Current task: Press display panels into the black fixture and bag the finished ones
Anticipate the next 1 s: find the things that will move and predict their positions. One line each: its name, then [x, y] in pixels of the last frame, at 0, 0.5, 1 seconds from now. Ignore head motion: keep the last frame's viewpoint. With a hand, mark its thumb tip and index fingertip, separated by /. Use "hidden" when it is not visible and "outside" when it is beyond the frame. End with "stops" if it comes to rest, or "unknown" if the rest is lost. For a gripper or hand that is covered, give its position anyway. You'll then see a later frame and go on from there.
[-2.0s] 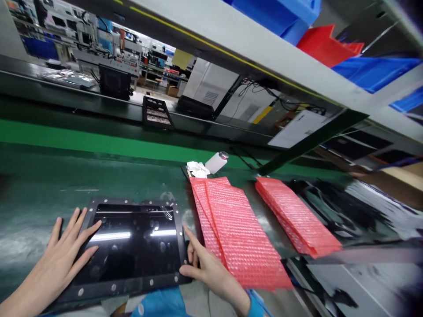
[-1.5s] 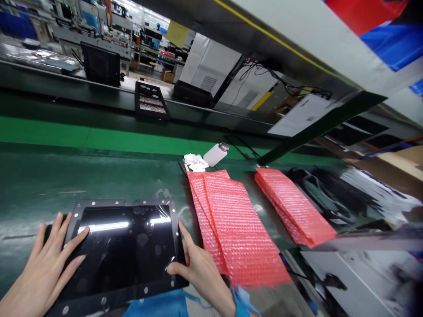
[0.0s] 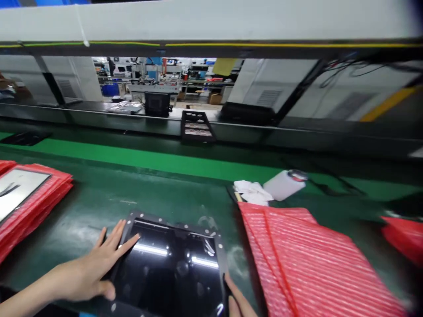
glossy display panel in black fixture: [171, 269] [168, 261] [164, 274]
left hand: [108, 277]/[136, 236] [126, 275]/[135, 235] [125, 251]/[130, 230]

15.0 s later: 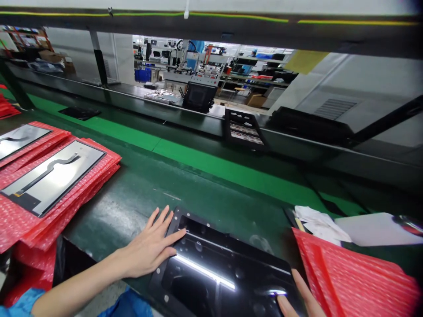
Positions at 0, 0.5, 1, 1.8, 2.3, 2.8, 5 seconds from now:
glossy display panel in black fixture: [225, 277] [224, 282] [217, 285] [210, 274] [212, 276] [210, 282] [221, 289]
left hand: [172, 248]/[186, 230] [175, 284]/[187, 231] [173, 274]/[188, 235] unknown

